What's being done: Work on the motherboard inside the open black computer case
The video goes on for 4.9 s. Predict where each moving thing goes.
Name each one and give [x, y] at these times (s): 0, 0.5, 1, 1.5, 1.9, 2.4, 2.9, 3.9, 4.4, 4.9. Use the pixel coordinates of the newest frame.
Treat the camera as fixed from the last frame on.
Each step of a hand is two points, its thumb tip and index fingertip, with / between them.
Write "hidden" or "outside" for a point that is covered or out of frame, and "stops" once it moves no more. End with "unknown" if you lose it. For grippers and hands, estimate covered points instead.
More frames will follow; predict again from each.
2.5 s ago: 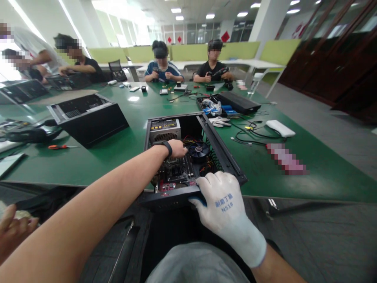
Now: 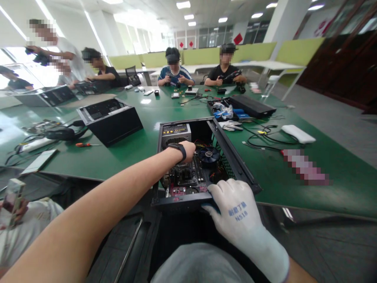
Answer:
left hand: [188, 161]/[189, 156] [182, 170]/[185, 160] [181, 170]/[185, 161] [181, 168]/[185, 160] [181, 169]/[184, 160] [182, 168]/[183, 160] [182, 169]/[184, 160] [181, 169]/[184, 161] [184, 168]/[185, 162] [200, 151]/[192, 154]

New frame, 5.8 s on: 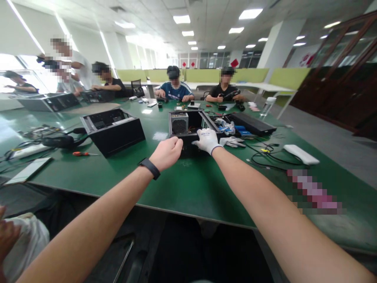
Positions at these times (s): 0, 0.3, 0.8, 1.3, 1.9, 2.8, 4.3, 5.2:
open black computer case with motherboard: [192, 133] [192, 132] [199, 150] [204, 180] stops
left hand: [181, 140]/[178, 150] [177, 145]/[172, 154] [193, 146]/[192, 148] [196, 178]/[194, 169] [185, 180]/[186, 173] stops
right hand: [196, 140]/[199, 134] [195, 139]/[198, 133] [197, 167]/[205, 160] [211, 221]/[217, 211] stops

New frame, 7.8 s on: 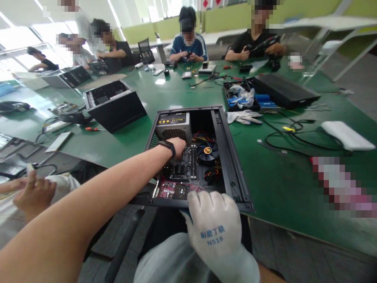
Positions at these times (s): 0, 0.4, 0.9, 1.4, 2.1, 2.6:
left hand: [179, 159]/[180, 152] [179, 158]/[181, 152] [179, 158]/[182, 151] [176, 160]/[183, 152] [184, 155]/[190, 149] [179, 158]/[187, 153]
right hand: [190, 206]/[193, 202] [193, 207]/[190, 195] [187, 207]/[192, 197] stops

